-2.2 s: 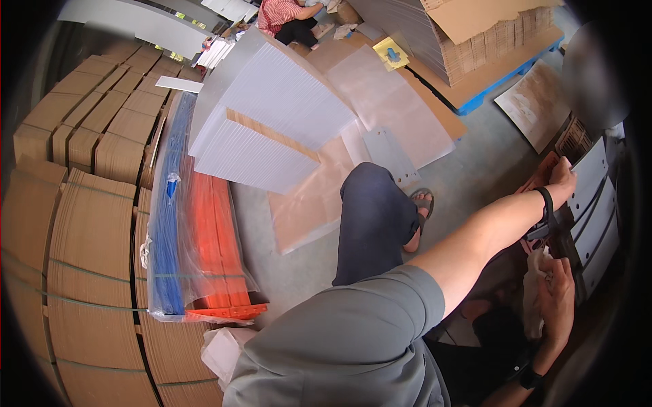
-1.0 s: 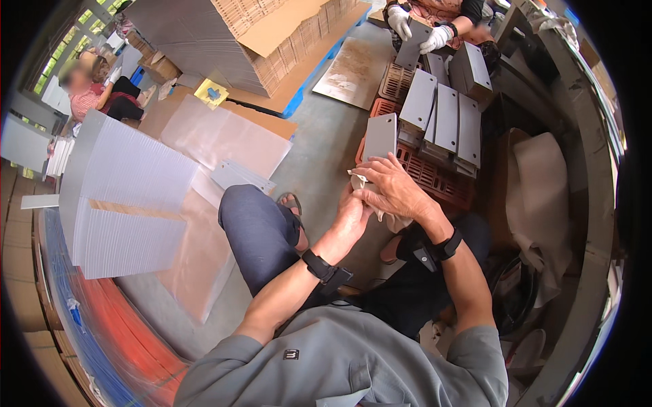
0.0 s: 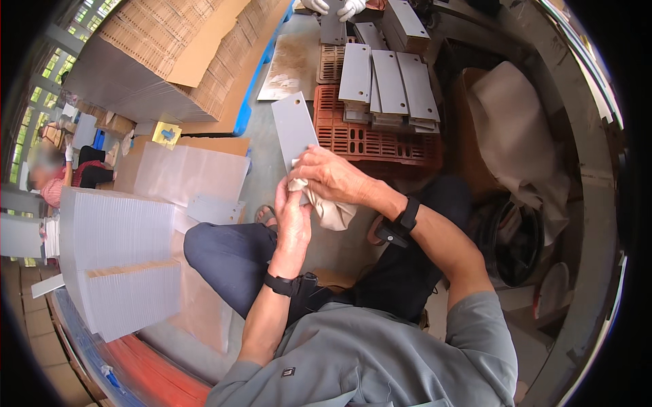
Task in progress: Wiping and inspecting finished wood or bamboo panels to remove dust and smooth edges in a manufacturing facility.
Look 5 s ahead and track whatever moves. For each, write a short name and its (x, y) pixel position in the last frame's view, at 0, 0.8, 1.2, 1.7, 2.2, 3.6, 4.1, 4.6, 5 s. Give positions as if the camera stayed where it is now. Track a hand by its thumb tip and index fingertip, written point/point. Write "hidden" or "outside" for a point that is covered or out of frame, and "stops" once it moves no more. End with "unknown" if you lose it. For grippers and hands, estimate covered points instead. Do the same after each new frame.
gray panel with two holes: (301, 148) (330, 190) (298, 176) (292, 166) (268, 168) (203, 209) (205, 235) (191, 234) (169, 220)
cream wiping cloth: (324, 200) (353, 126) (341, 174) (328, 192) (319, 141) (287, 276) (247, 221) (220, 232) (210, 168)
left hand: (297, 183)/(292, 171) (307, 230)/(303, 212) (287, 223)/(282, 206) (315, 209)/(270, 185) (270, 203)/(285, 175) (197, 231)/(217, 199) (236, 259)/(201, 244) (182, 230)/(181, 216) (155, 220)/(168, 204)
right hand: (309, 181)/(297, 172) (346, 91)/(348, 92) (317, 148)/(312, 135) (302, 166)/(299, 158) (313, 122)/(318, 106) (277, 265)/(268, 262) (207, 231)/(212, 203) (183, 226)/(187, 221) (192, 163)/(197, 160)

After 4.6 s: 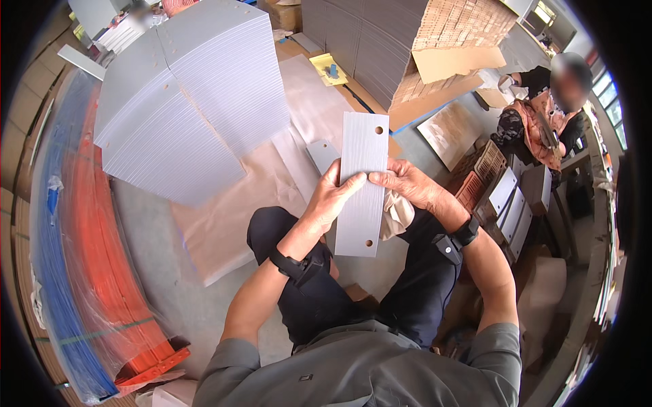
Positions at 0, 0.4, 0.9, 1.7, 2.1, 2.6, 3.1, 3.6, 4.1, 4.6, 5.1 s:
gray panel with two holes: (362, 184) (327, 144) (320, 132) (318, 126) (318, 128) (321, 127) (326, 132) (330, 128) stops
cream wiping cloth: (395, 212) (364, 138) stops
left hand: (363, 175)/(360, 159) (316, 130)/(331, 129) (311, 127)/(331, 133) (312, 117)/(331, 132) (314, 119)/(331, 134) (312, 118)/(332, 131) (307, 122)/(336, 131) (310, 117)/(340, 129) stops
right hand: (375, 174)/(365, 170) (355, 118)/(355, 120) (344, 91)/(351, 84) (336, 69)/(341, 68) (330, 73)/(334, 70) (336, 68)/(339, 64) (333, 76)/(327, 68) (330, 89)/(325, 82) stops

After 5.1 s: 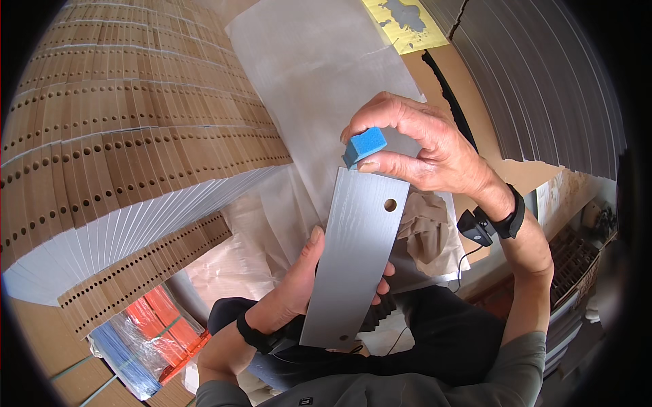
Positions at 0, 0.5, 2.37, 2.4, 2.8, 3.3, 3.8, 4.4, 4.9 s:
gray panel with two holes: (354, 260) (352, 256) (359, 391) (357, 394) (348, 396) (302, 285) (347, 239) (355, 250) (346, 261)
cream wiping cloth: (425, 226) (425, 226) (487, 359) (498, 362) outside outside (457, 404) (451, 362) (452, 289)
small blue sponge: (365, 146) (417, 39) (409, 35) stops
left hand: (314, 220)/(381, 240) (312, 220)/(378, 237) (322, 381)/(397, 375) (322, 384)/(398, 380) (312, 388)/(387, 389) (289, 279)/(295, 257) (328, 230)/(308, 218) (351, 255)/(339, 249) (338, 267)/(333, 260)
right hand: (366, 173)/(354, 138) (418, 50)/(420, 33) (534, 349)/(558, 342) (546, 359)/(569, 351) outside outside outside/(493, 401) (465, 369)/(475, 353) (465, 273)/(472, 258)

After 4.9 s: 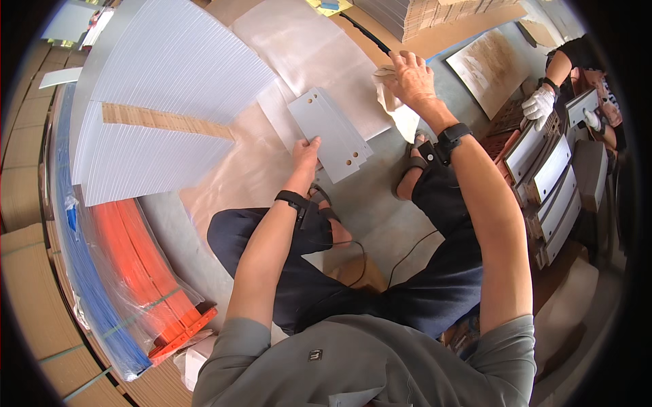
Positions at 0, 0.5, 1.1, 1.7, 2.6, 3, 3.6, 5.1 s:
gray panel with two holes: (323, 136) (315, 137) (312, 138) (331, 128) (297, 115) (258, 161) (259, 170) (92, 162)
cream wiping cloth: (397, 102) (385, 88) stops
small stack of gray panels: (337, 130) (330, 133) (327, 133) (339, 129) (308, 107) (262, 155) (263, 163) (108, 155)
left hand: (318, 138)/(314, 142) (311, 146)/(313, 149) (308, 150)/(309, 149) (326, 145)/(318, 142) (300, 115)/(282, 101) (256, 163)/(264, 161) (241, 173)/(247, 173) (82, 173)/(103, 168)
right hand: (390, 76)/(385, 62) (354, 168)/(351, 153) (344, 163)/(348, 155) (343, 155)/(355, 156) (326, 142)/(330, 116) (293, 168)/(284, 149) (286, 176)/(279, 157) (279, 166)/(258, 137)

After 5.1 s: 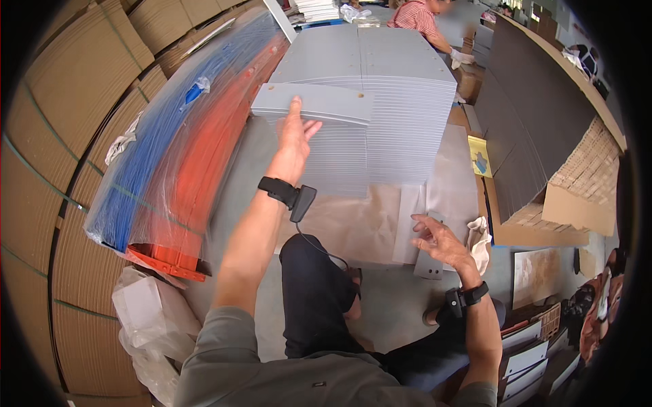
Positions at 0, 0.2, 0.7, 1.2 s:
gray panel with two holes: (312, 100) (303, 91) (307, 91) (310, 86)
small stack of gray panels: (312, 108) (304, 98) (306, 98) (309, 93)
left hand: (307, 97)/(303, 111) (293, 85)/(289, 99) (288, 86)/(291, 105) (308, 108)/(292, 116)
right hand: (418, 244)/(419, 218) (416, 249)/(417, 224) (421, 254)/(421, 227) (422, 259)/(421, 238)

